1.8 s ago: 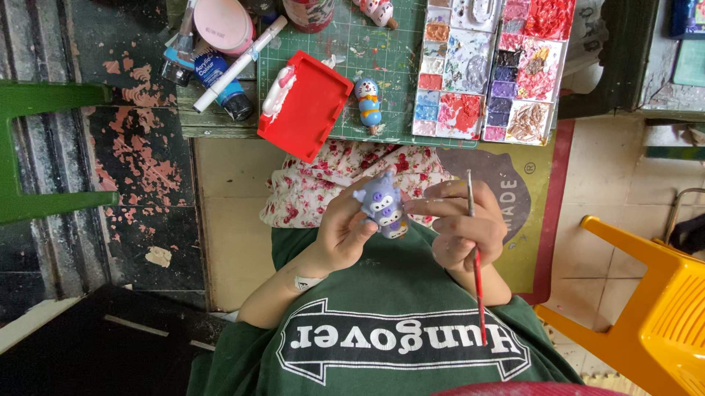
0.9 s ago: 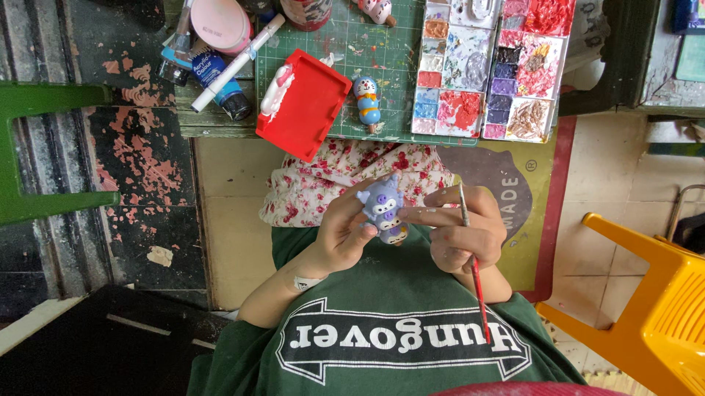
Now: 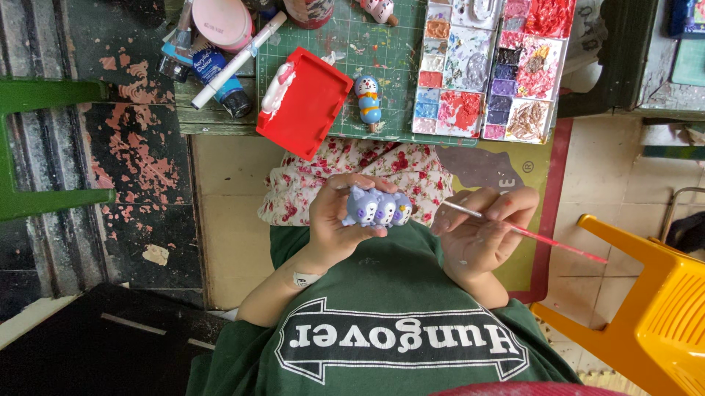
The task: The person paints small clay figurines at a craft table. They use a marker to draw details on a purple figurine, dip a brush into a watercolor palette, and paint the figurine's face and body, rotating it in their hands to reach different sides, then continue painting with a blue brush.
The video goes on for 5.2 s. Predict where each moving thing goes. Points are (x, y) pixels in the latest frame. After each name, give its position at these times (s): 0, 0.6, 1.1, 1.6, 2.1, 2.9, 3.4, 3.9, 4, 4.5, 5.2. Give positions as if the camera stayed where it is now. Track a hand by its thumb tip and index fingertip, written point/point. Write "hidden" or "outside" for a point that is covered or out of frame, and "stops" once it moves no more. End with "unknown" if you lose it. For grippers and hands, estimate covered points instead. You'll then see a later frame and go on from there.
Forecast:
thin red paintbrush: (524, 232) (505, 257) (508, 272) (508, 276) (508, 273) (509, 272) (508, 273) (511, 273) (512, 272) (512, 272) (506, 284)
right hand: (505, 225)/(497, 211) (451, 235)/(466, 223) (440, 241)/(452, 235) (437, 241)/(451, 236) (441, 243)/(450, 239) (446, 238)/(453, 233) (442, 240)/(453, 233) (440, 241)/(452, 236) (445, 241)/(452, 234) (450, 237)/(459, 232) (444, 247)/(454, 238)

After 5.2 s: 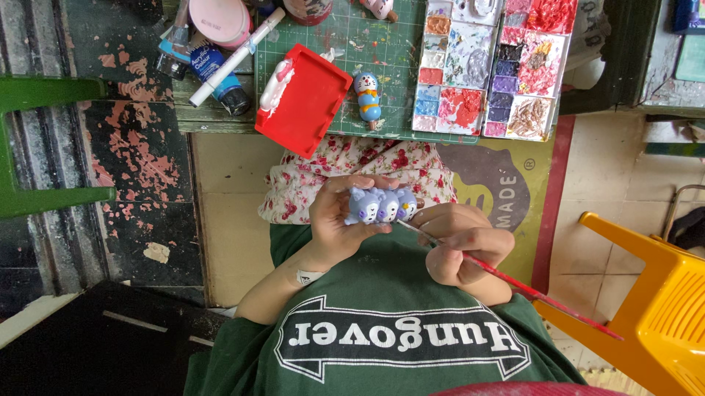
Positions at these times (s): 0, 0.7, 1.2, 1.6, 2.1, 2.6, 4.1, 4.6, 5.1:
thin red paintbrush: (509, 279) (513, 279) (516, 239) (520, 267) (526, 256) (520, 257) (526, 263) stops
left hand: (391, 229)/(368, 184) (392, 229)/(369, 184) (378, 222)/(363, 169) (372, 224)/(361, 169) (363, 216)/(365, 159) (363, 219)/(367, 161) (373, 226)/(366, 171) stops
right hand: (446, 242)/(456, 233) (450, 239)/(459, 233) (478, 215)/(482, 207) (469, 238)/(470, 226) (462, 229)/(470, 218) (451, 230)/(463, 218) (453, 236)/(468, 222) (450, 234)/(466, 224) (448, 234)/(464, 223)

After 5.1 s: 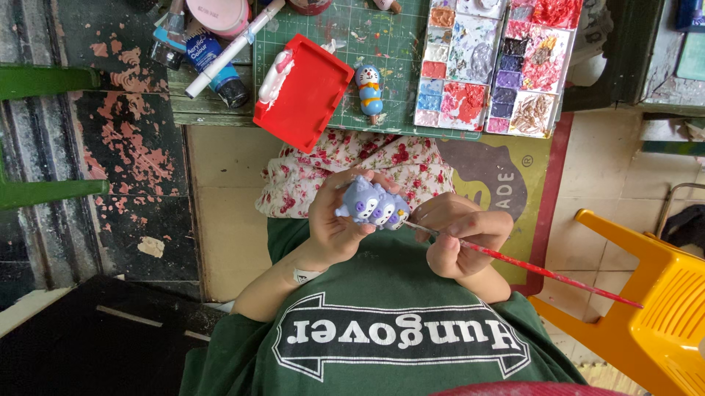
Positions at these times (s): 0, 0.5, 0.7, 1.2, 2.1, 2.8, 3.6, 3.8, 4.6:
thin red paintbrush: (523, 265) (523, 267) (525, 267) (524, 269) (526, 267) (519, 278) (524, 275) stops
right hand: (448, 233)/(463, 222) (446, 237)/(465, 225) (447, 238)/(467, 225) (452, 242)/(466, 226) (458, 239)/(466, 228) (442, 242)/(461, 238) (450, 243)/(464, 232) stops

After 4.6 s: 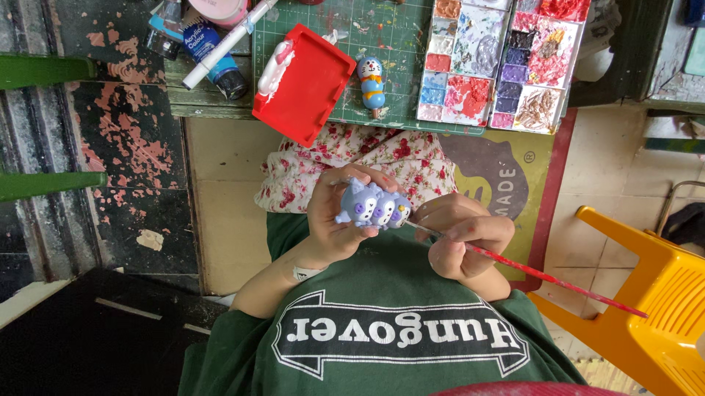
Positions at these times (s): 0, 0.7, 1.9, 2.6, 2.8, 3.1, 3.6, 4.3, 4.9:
purple stacked-cat figurine: (373, 207) (372, 205) (374, 205) (374, 200) (374, 201) (375, 203) (377, 185) (380, 196) (381, 196)
thin red paintbrush: (527, 270) (526, 269) (529, 268) (546, 256) (544, 258) (542, 259) (537, 242) (529, 263) (531, 261)
left hand: (378, 233)/(364, 177) (376, 230)/(362, 177) (377, 230)/(365, 176) (373, 222)/(368, 165) (376, 225)/(366, 168) (378, 226)/(365, 172) (377, 207)/(368, 149) (387, 222)/(368, 169) (388, 222)/(367, 168)
right hand: (448, 237)/(464, 225) (449, 236)/(464, 226) (454, 234)/(468, 226) (504, 226)/(507, 216) (488, 231)/(497, 220) (474, 238)/(483, 224) (482, 220)/(492, 209) (449, 226)/(466, 218) (453, 227)/(467, 218)

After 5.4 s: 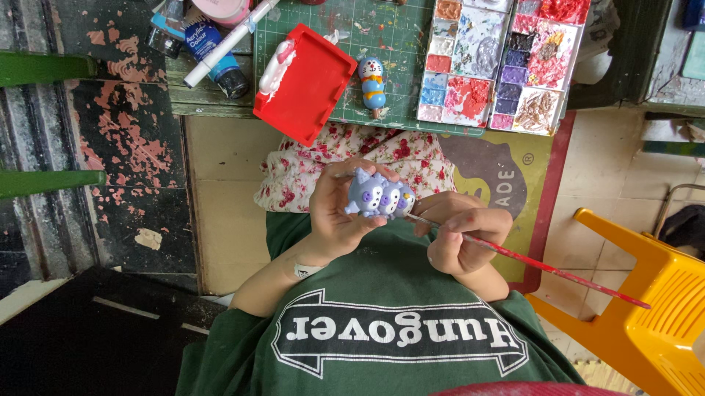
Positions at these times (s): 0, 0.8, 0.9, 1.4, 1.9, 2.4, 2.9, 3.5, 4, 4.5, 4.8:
purple stacked-cat figurine: (380, 196) (358, 158) (350, 144) (349, 115) (359, 109) (344, 88) (336, 81) (340, 85) (370, 136) (378, 153) (379, 154)
thin red paintbrush: (529, 261) (567, 179) (571, 163) (536, 154) (535, 158) (555, 157) (540, 158) (535, 155) (475, 177) (486, 198) (490, 192)
left hand: (386, 222)/(367, 168) (355, 173)/(348, 127) (348, 160)/(343, 119) (348, 132)/(342, 95) (354, 124)/(353, 90) (338, 101)/(347, 85) (333, 97)/(336, 76) (334, 98)/(341, 74) (364, 153)/(363, 113) (373, 173)/(372, 131) (375, 174)/(373, 131)
right hand: (450, 226)/(465, 217) (540, 138)/(540, 137) (533, 125)/(534, 128) (501, 119)/(509, 113) (516, 118)/(517, 107) (561, 134)/(557, 125) (540, 119)/(537, 114) (522, 120)/(518, 117) (434, 161)/(441, 155) (437, 177)/(452, 172) (438, 174)/(452, 169)

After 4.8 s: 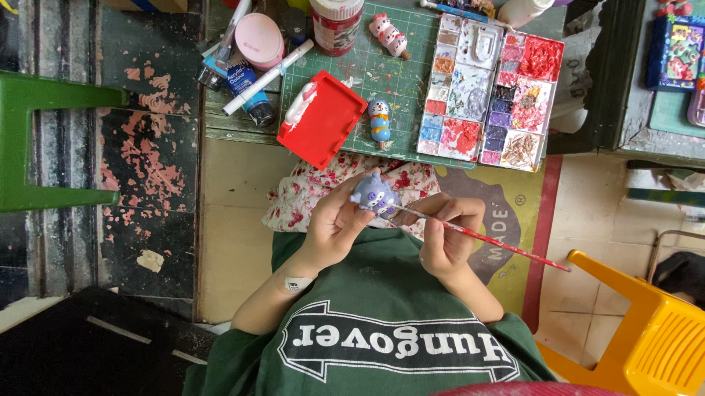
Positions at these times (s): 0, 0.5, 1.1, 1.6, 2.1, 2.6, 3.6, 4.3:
purple stacked-cat figurine: (374, 195) (377, 196) (376, 196) (376, 196) (375, 194) (358, 167) (327, 161) (337, 175)
thin red paintbrush: (481, 238) (484, 237) (485, 235) (486, 236) (498, 232) (535, 206) (565, 34) hidden
left hand: (370, 214)/(370, 173) (372, 213)/(372, 173) (372, 216)/(371, 173) (372, 215)/(371, 173) (370, 212)/(371, 169) (351, 180)/(357, 148) (314, 167)/(323, 140) (324, 180)/(332, 155)
right hand: (431, 217)/(445, 213) (433, 215)/(446, 211) (436, 215)/(448, 212) (436, 215)/(448, 212) (461, 211)/(471, 206) (513, 174)/(516, 169) (498, 5)/(503, 8) outside

